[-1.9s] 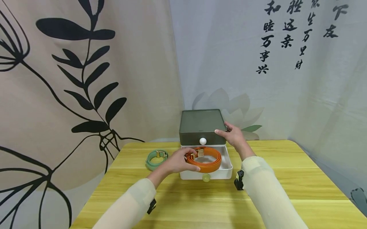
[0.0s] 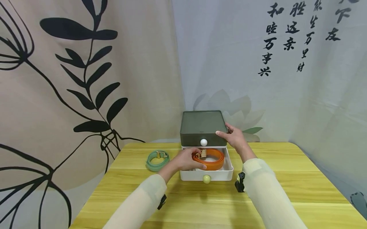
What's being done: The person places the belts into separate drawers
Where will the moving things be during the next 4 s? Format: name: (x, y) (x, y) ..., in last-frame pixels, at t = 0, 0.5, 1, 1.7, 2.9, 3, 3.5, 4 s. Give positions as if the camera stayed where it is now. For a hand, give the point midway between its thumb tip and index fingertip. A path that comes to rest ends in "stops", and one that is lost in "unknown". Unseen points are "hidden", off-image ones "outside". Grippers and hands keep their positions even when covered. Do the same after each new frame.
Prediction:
left hand: (200, 160) (201, 161) (202, 156) (199, 150) (199, 166) (198, 167) (201, 174) (204, 180)

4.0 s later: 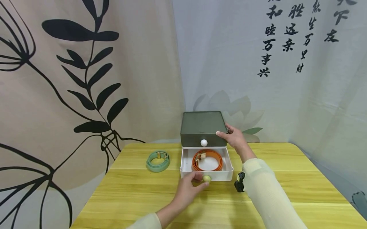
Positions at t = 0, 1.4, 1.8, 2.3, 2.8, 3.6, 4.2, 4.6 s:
coiled orange belt: (208, 160) (208, 158) (207, 157) (207, 155) (206, 154) (206, 152) (205, 150) hidden
white drawer with yellow knob: (206, 166) (207, 165) (206, 163) (206, 161) (205, 160) (205, 157) (204, 155) (204, 154)
left hand: (203, 180) (204, 176) (204, 174) (203, 170) (203, 168) (202, 163) (201, 160) (201, 157)

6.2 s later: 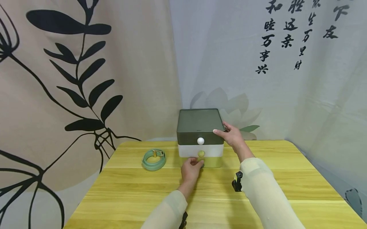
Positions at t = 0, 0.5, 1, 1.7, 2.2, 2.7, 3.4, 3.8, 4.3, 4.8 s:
yellow drawer with gray knob: (202, 162) (202, 162) (202, 162) (202, 162) (201, 164) (201, 167) (202, 169) (203, 171) stops
left hand: (197, 160) (197, 163) (198, 164) (199, 164) (199, 168) (199, 172) (200, 177) (201, 179) (201, 182) (201, 186)

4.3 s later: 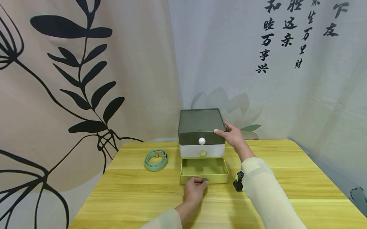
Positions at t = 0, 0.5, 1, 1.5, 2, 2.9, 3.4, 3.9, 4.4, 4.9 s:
left hand: (202, 182) (203, 185) (203, 186) (200, 186) (194, 183) (184, 170) (171, 162) (163, 160) (160, 161) (156, 162)

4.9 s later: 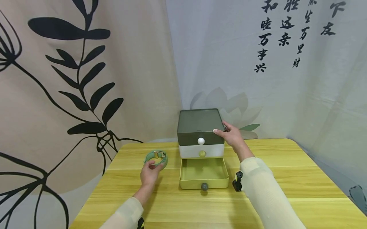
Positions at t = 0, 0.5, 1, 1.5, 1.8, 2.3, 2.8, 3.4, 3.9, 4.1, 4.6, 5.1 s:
left hand: (156, 163) (152, 164) (150, 164) (152, 165) (152, 166) (152, 167) (153, 167) (153, 167) (153, 167) (153, 167) (153, 169) (155, 171)

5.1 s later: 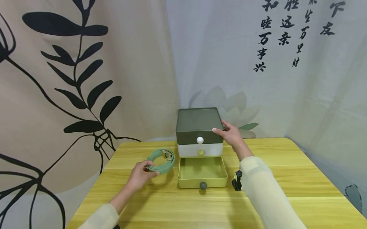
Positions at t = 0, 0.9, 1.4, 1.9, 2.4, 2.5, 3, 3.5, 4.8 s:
coiled green belt: (161, 161) (176, 165) (184, 166) (190, 167) (194, 169) (194, 169) (198, 170) (200, 170) (203, 168)
left hand: (153, 170) (167, 174) (174, 175) (179, 176) (184, 177) (184, 177) (188, 177) (191, 176) (195, 172)

